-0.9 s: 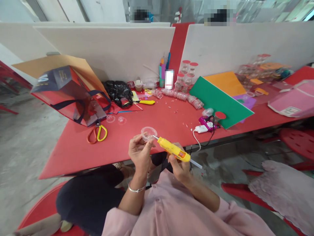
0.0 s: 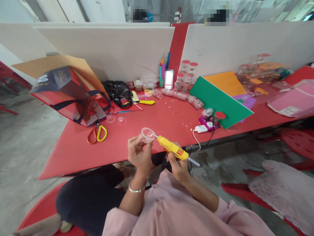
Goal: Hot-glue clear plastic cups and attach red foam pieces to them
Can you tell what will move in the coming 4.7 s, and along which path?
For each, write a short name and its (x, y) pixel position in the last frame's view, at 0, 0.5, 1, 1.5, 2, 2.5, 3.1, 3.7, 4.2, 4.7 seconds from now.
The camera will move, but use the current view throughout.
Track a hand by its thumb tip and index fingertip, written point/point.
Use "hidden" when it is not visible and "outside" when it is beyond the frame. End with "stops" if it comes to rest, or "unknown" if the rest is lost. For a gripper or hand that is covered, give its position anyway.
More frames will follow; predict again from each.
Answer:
clear plastic cup: (148, 136) (148, 138) (126, 138) (116, 141) (112, 141) (112, 140) (112, 140) (111, 141) (103, 141) (112, 138)
yellow hot glue gun: hidden hidden (168, 127) (160, 126) hidden hidden hidden hidden (167, 127) (167, 127)
red foam disc: hidden hidden hidden hidden hidden hidden hidden hidden (121, 140) (117, 154)
left hand: (152, 140)/(142, 139) (151, 141)/(144, 136) (126, 141)/(124, 137) (110, 142)/(117, 138) (106, 143)/(113, 137) (106, 143)/(113, 137) (105, 143)/(113, 137) (105, 145)/(112, 138) (98, 145)/(100, 140) (104, 143)/(111, 136)

